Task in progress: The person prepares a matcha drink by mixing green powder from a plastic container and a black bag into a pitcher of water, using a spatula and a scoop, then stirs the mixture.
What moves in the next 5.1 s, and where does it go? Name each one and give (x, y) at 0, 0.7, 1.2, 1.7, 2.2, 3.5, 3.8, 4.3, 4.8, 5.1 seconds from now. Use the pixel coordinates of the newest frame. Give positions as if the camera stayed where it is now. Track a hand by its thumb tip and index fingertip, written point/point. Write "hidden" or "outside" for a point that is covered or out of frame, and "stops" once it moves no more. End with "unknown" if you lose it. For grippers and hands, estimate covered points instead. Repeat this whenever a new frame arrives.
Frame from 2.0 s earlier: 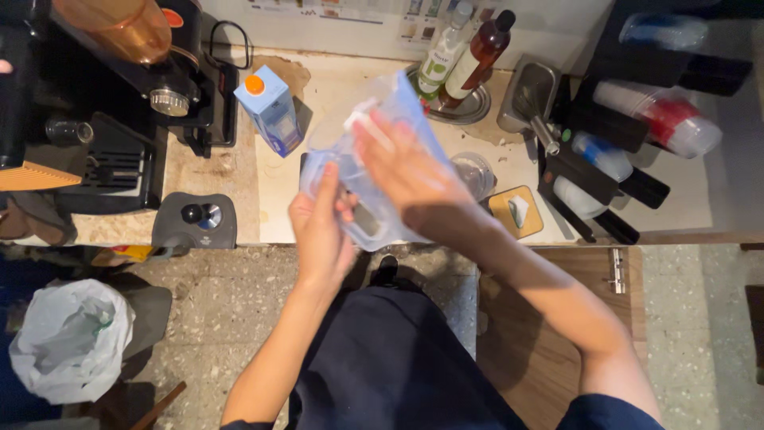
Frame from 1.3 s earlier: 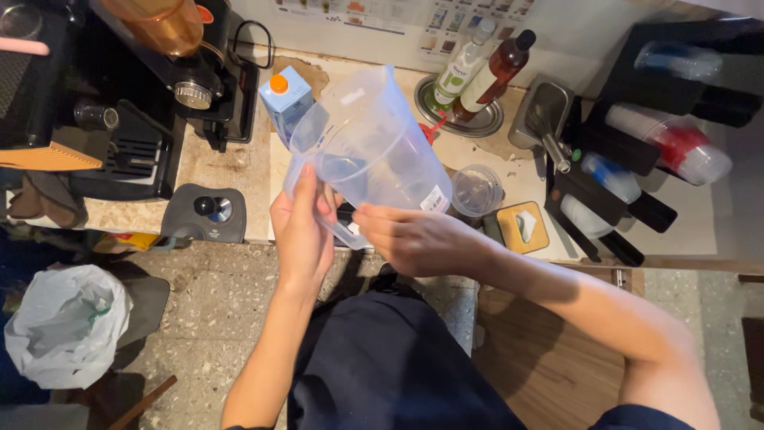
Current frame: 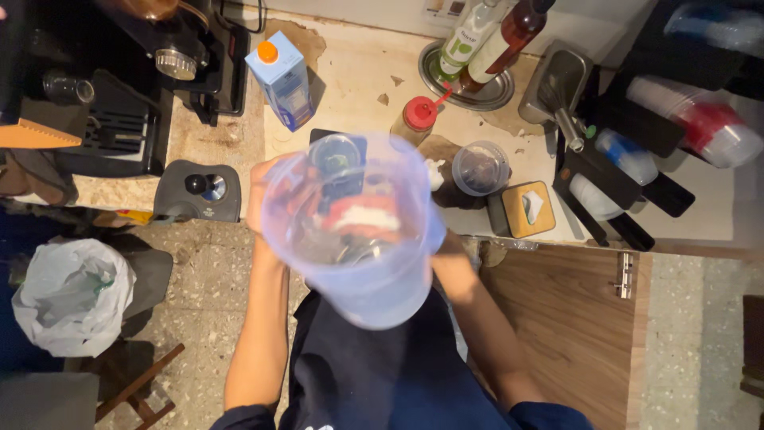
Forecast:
translucent plastic measuring pitcher: (356, 227) (330, 296) (330, 296) (379, 294) (357, 242) (325, 228) (294, 243) (367, 217) (435, 224) (405, 185)
crumpled white tissue: (365, 217) (333, 259) hidden hidden hidden hidden (433, 159) (393, 168) stops
crumpled white tissue: hidden hidden hidden hidden hidden hidden hidden (513, 212) (414, 236) (392, 192)
left hand: (278, 179)/(296, 171) (283, 228)/(296, 231) (302, 229)/(291, 226) (327, 238)/(318, 221) (237, 225)/(271, 207) (252, 233)/(244, 232) (231, 255)/(237, 249) (336, 259)/(315, 248) (424, 287)/(394, 249) (402, 242)/(369, 212)
right hand: (377, 210)/(352, 204) (359, 254)/(341, 243) (373, 294)/(365, 270) (378, 258)/(365, 265) (381, 276)/(366, 274) (396, 216)/(389, 215) (401, 178)/(414, 158) (526, 210)/(539, 202) (416, 218)/(400, 210) (414, 216)/(401, 205)

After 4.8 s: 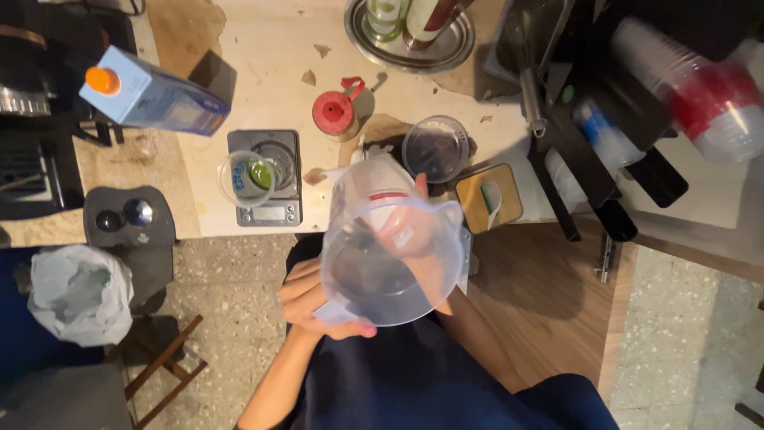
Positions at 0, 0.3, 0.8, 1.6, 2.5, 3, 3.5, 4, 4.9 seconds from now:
translucent plastic measuring pitcher: (388, 245) (343, 212) (332, 247) (315, 285) (346, 291) (293, 286) (321, 288) (345, 307) (345, 314)
crumpled white tissue: (388, 221) (353, 184) (354, 208) (354, 265) (389, 244) (421, 226) (358, 232) (405, 262) (376, 277)
left hand: (375, 327)/(345, 276) (340, 291)/(308, 243) (281, 334)/(276, 261) (224, 303)/(268, 233) (320, 318)/(300, 280) (255, 318)/(246, 288) (259, 298)/(221, 280) (299, 301)/(272, 275) (281, 303)/(281, 267)
right hand: (388, 203)/(370, 192) (380, 210)/(365, 196) (420, 195)/(402, 183) (353, 243)/(322, 218) (364, 275)/(339, 250) (467, 245)/(442, 233) (425, 205)/(327, 192) (488, 249)/(386, 202) (436, 234)/(369, 215)

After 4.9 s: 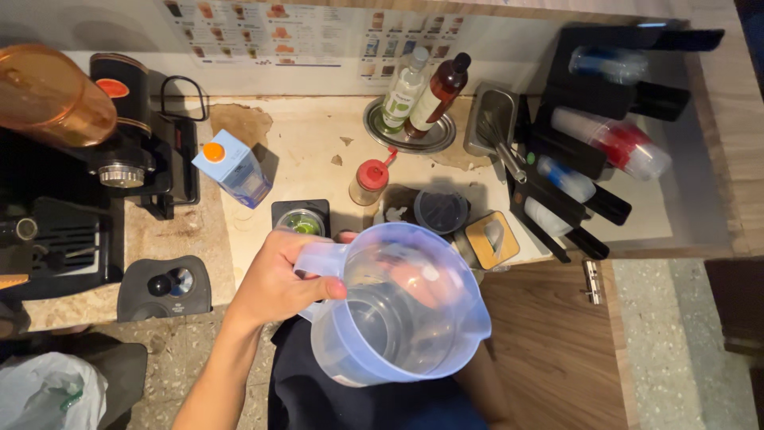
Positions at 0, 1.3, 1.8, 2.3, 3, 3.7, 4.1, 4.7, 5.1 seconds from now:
translucent plastic measuring pitcher: (396, 306) (394, 314) (374, 272) (356, 243) (328, 221) (314, 196) (316, 185) (338, 203) (338, 189)
crumpled white tissue: (418, 283) hidden hidden hidden (305, 228) (396, 244) hidden hidden hidden
left hand: (349, 291)/(345, 272) (383, 317)/(340, 308) (383, 328)/(376, 281) (400, 335)/(335, 315) (381, 300)/(312, 307) (331, 285)/(295, 303) (327, 288)/(295, 307) (353, 295)/(311, 318) (341, 283)/(322, 291)
right hand: (463, 242)/(410, 234) (415, 268)/(407, 254) (449, 270)/(424, 252) (402, 240)/(380, 210) (393, 266)/(380, 258) (407, 251)/(402, 242) (378, 276)/(375, 262) (365, 247)/(362, 234) (360, 278)/(353, 274)

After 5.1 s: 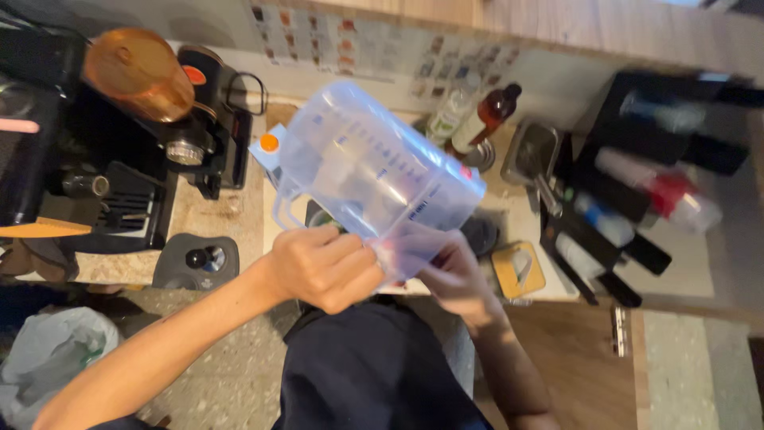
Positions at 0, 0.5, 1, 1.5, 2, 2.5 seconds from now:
translucent plastic measuring pitcher: (376, 177) (254, 151) (204, 241) (333, 249) (378, 239) (375, 207)
crumpled white tissue: hidden (539, 205) (513, 168) stops
small clear cup with green matcha: (343, 220) (343, 220) (343, 220) (376, 160) (357, 158) hidden
left hand: (372, 264)/(353, 269) (286, 238)/(257, 232) (175, 298)/(196, 297) (279, 276)/(292, 270) (330, 259)/(329, 262) (300, 313)/(291, 296)
right hand: (388, 265)/(382, 260) (551, 212)/(548, 210) (394, 260)/(398, 232) (377, 178)/(378, 136) (367, 169)/(377, 131) (389, 280)/(385, 268)

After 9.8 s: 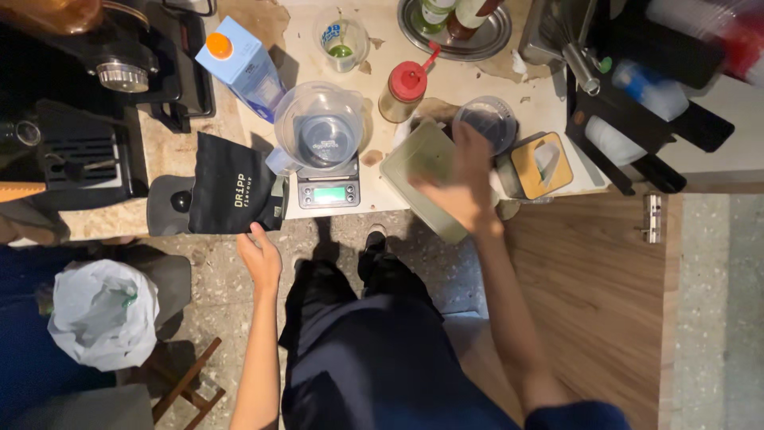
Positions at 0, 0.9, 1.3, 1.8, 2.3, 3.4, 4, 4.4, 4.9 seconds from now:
black DRIPP powder bag: (235, 185) (323, 246) stops
plastic container of green powder: (436, 182) (453, 228) (459, 227) (435, 234) (360, 295) (354, 189) (338, 179) (328, 172) (352, 163)
translucent container lid: (432, 177) (451, 229) (462, 228) (621, 209) (468, 165) hidden (465, 178) stops
red plastic scoop: hidden hidden hidden (421, 208) (324, 363) (396, 155) (389, 122) (383, 104) (410, 105)
left hand: (256, 223)/(251, 216) (430, 245)/(424, 180) (429, 250)/(442, 180) (399, 252)/(383, 200) (343, 351)/(252, 298) (351, 243)/(389, 148) unknown
right hand: (411, 183)/(449, 134) (454, 162)/(466, 170) (458, 174)/(464, 186) (724, 195)/(684, 194) (421, 181)/(441, 180) (401, 166)/(401, 161) (366, 136)/(365, 115) (363, 118)/(364, 107) (391, 109)/(388, 105)

